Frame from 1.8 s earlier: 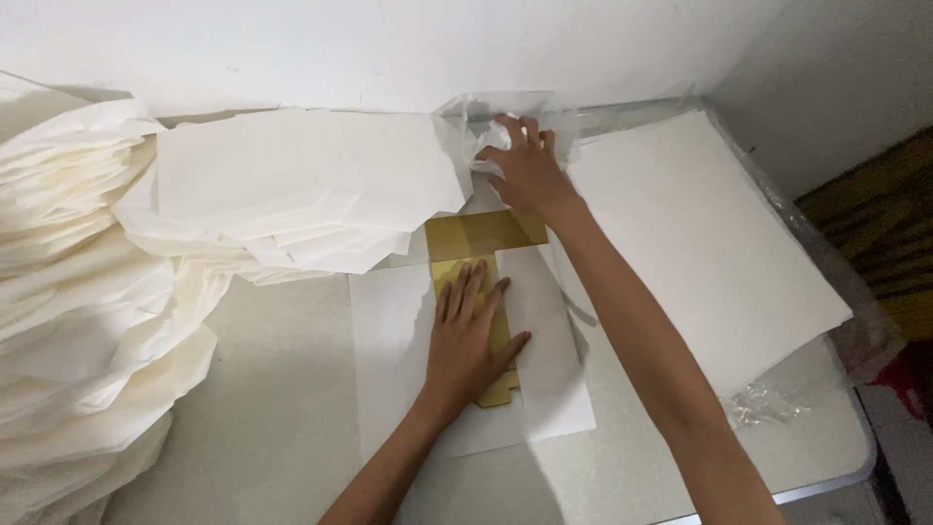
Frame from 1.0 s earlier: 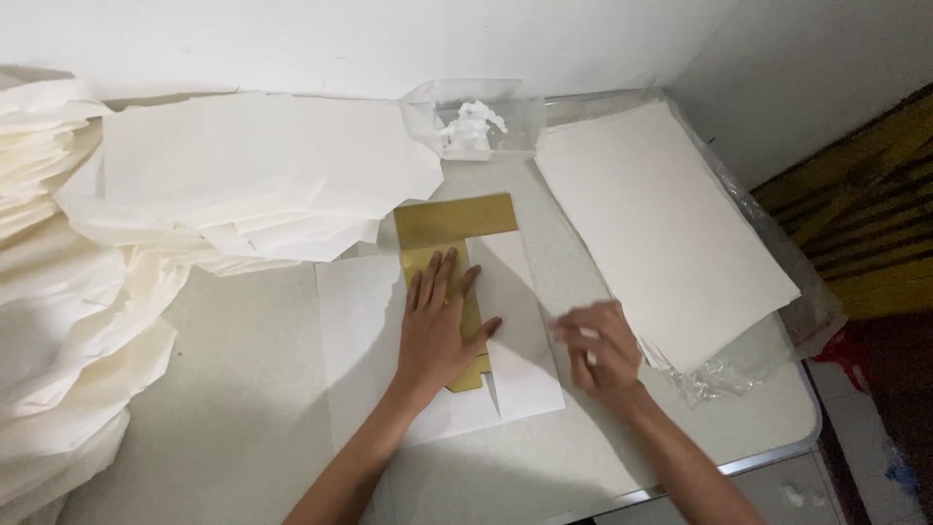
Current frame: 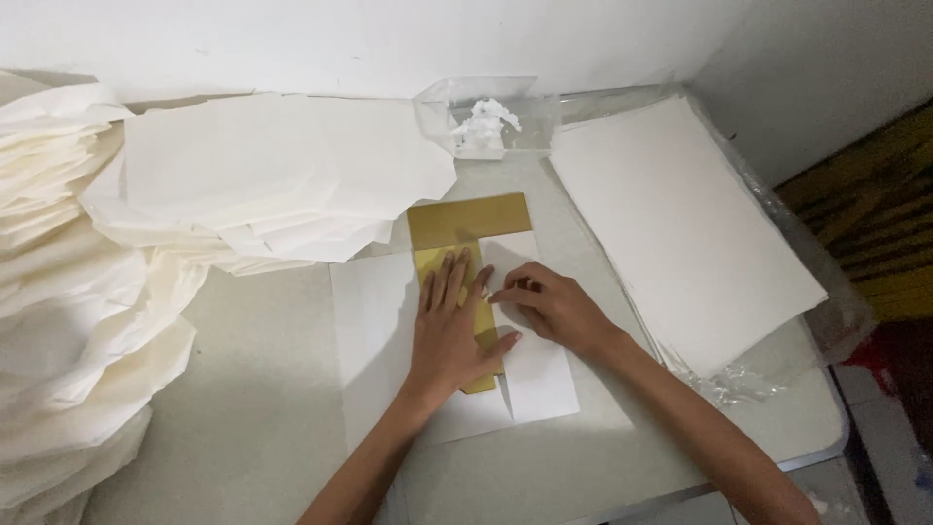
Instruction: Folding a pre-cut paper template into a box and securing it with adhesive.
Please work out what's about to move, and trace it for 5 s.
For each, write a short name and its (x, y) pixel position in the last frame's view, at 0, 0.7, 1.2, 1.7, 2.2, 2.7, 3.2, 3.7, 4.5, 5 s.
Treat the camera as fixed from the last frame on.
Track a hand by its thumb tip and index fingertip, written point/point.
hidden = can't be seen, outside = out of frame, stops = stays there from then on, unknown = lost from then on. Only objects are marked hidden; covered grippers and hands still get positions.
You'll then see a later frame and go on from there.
left hand: (517, 337)/(490, 270) (520, 337)/(491, 269) (472, 318)/(491, 267) stops
right hand: (519, 305)/(498, 299) (521, 303)/(496, 300) (524, 314)/(492, 314) (522, 311)/(495, 309) (526, 306)/(493, 306) (539, 299)/(514, 306) (510, 188)/(496, 162) (475, 161)/(460, 149) (472, 155)/(466, 140) (527, 328)/(508, 316)

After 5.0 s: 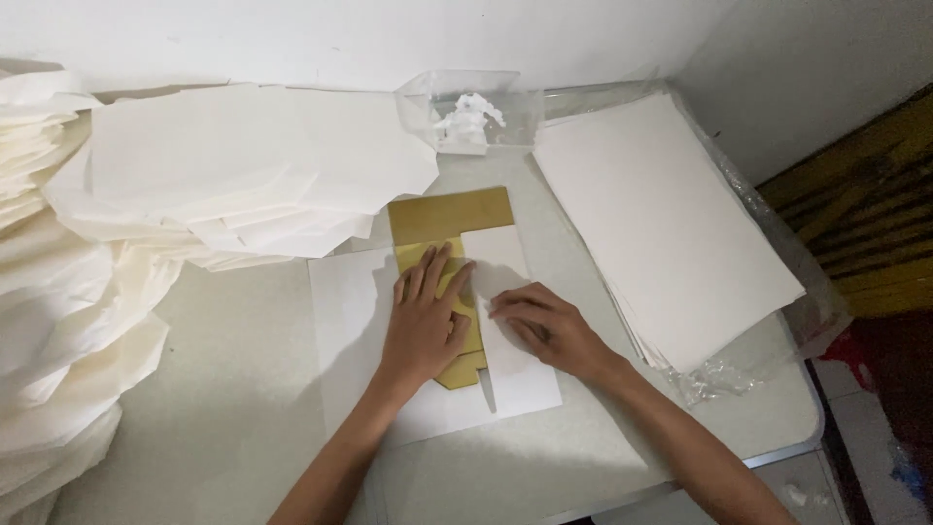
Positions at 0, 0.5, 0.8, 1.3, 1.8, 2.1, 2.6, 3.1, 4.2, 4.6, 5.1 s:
right hand: (508, 325)/(489, 313) (505, 331)/(482, 337) (513, 329)/(481, 326) (512, 338)/(479, 332) (522, 349)/(496, 343) (520, 346)/(490, 354) (513, 359)/(491, 369) (515, 366)/(486, 381) (518, 378)/(491, 407) (527, 379)/(481, 382) (538, 375)/(501, 391)

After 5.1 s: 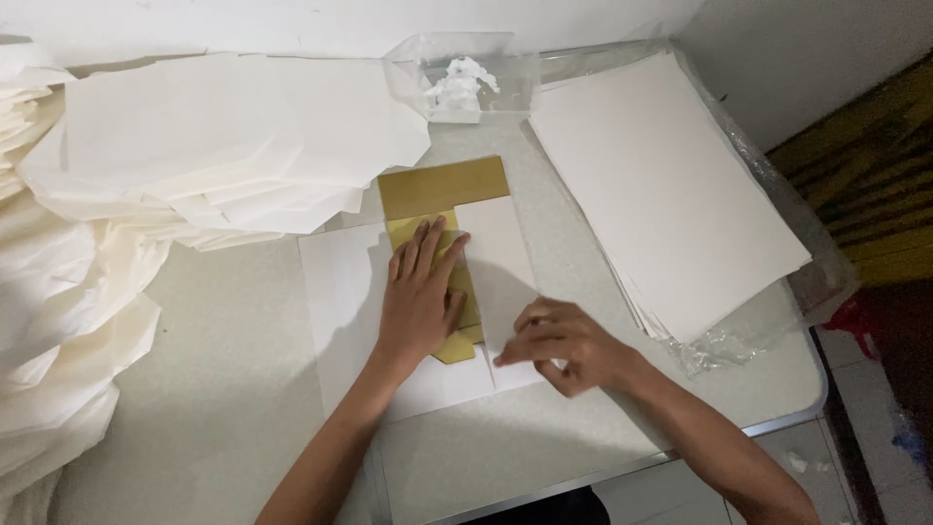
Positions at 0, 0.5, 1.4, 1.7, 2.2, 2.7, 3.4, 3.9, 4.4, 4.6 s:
white paper sheet: (429, 308) (429, 308) (429, 308) (429, 308) (429, 308) (435, 312) (452, 309) (466, 306) (478, 298) (478, 297)
left hand: (454, 293)/(466, 240) (457, 292)/(468, 240) (455, 294)/(468, 240) (451, 293)/(467, 239) (435, 279)/(431, 221) (370, 303)/(293, 274) (337, 277)/(327, 248) (350, 286)/(323, 239) (417, 259)/(381, 211) (443, 252)/(408, 205)
right hand: (535, 348)/(497, 364) (511, 350)/(499, 375) (520, 374)/(483, 400) (540, 282)/(510, 273) (500, 276)/(483, 248) (500, 286)/(478, 258) (495, 286)/(476, 251) (493, 286)/(477, 240) (493, 284)/(484, 224) (495, 281)/(485, 217)

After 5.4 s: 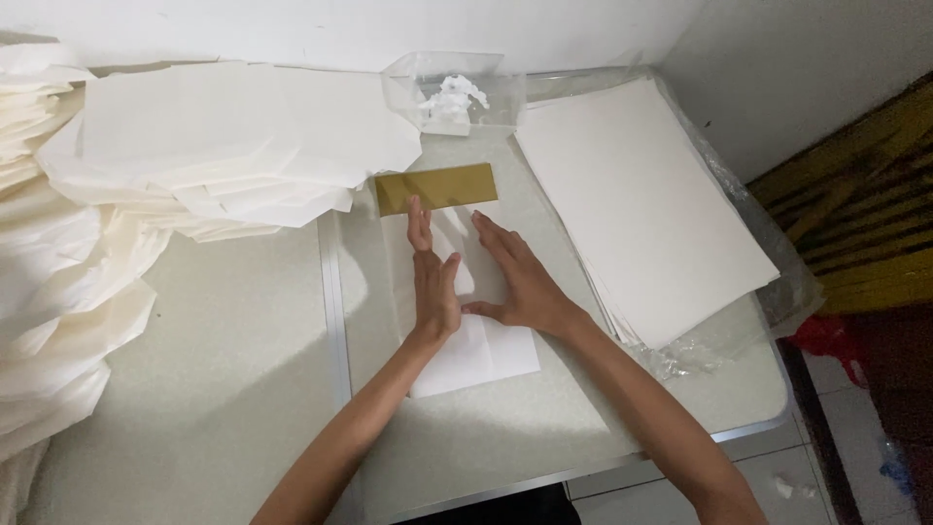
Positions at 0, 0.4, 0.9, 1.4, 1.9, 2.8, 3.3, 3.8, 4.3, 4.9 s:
left hand: (453, 248)/(413, 196) (484, 309)/(481, 264) (494, 378)/(469, 274) (464, 225)/(452, 201) (459, 207)/(449, 195) (452, 199)/(441, 183) (453, 197)/(446, 203) (450, 199)/(448, 194) (448, 198)/(444, 201) (490, 234)/(464, 194)
right hand: (458, 310)/(468, 217) (469, 310)/(469, 217) (468, 315)/(469, 219) (466, 320)/(469, 219) (462, 284)/(478, 207) (448, 274)/(471, 184) (466, 368)/(475, 258) (398, 325)/(419, 215) (413, 404)/(416, 288) (517, 346)/(530, 258)

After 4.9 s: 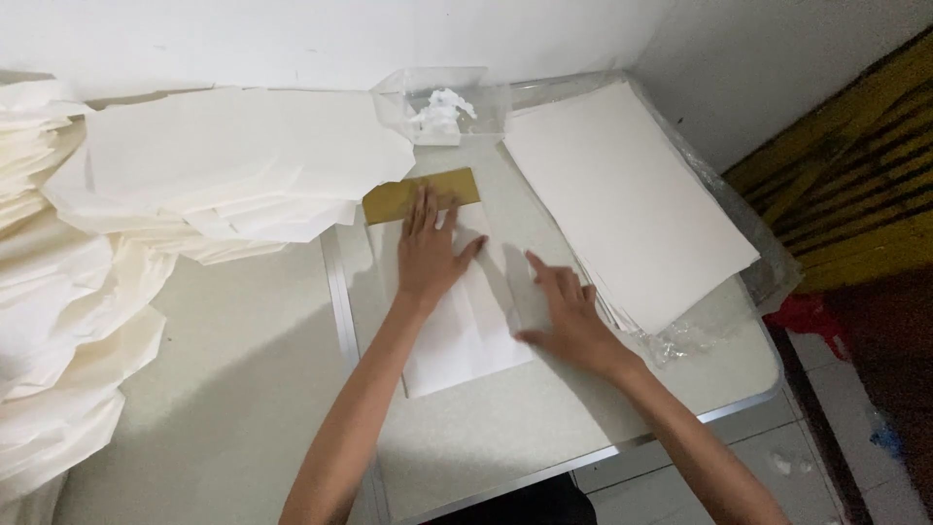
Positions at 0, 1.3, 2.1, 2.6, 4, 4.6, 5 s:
left hand: (486, 238)/(457, 201) (450, 389)/(430, 328) (463, 344)/(468, 340) (458, 352)/(442, 309) (461, 332)/(463, 321) stops
right hand: (521, 342)/(526, 257) (486, 369)/(462, 320) (483, 358)/(461, 311) (490, 344)/(456, 293) (469, 329)/(474, 326) (466, 330)/(469, 319) (469, 332)/(467, 319)

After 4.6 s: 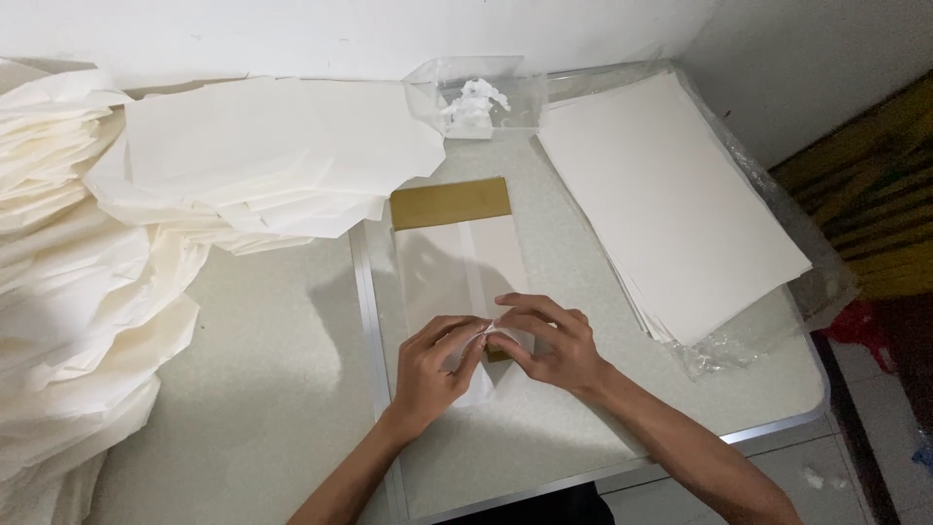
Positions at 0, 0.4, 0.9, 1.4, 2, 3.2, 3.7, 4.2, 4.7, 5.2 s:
left hand: (485, 337)/(490, 325) (483, 333)/(487, 324) (488, 337)/(491, 334) (469, 364)/(499, 339) (441, 329)/(432, 343) (433, 317)/(418, 353) (426, 317)/(422, 349) (452, 327)/(457, 312) (459, 320)/(459, 309) (493, 328)/(498, 322)
right hand: (493, 334)/(497, 324) (496, 337)/(494, 324) (499, 350)/(496, 315) (515, 324)/(490, 295) (527, 322)/(502, 274) (497, 409)/(465, 318) (476, 347)/(446, 264) (486, 334)/(456, 254) (512, 343)/(484, 271) (516, 344)/(486, 275)

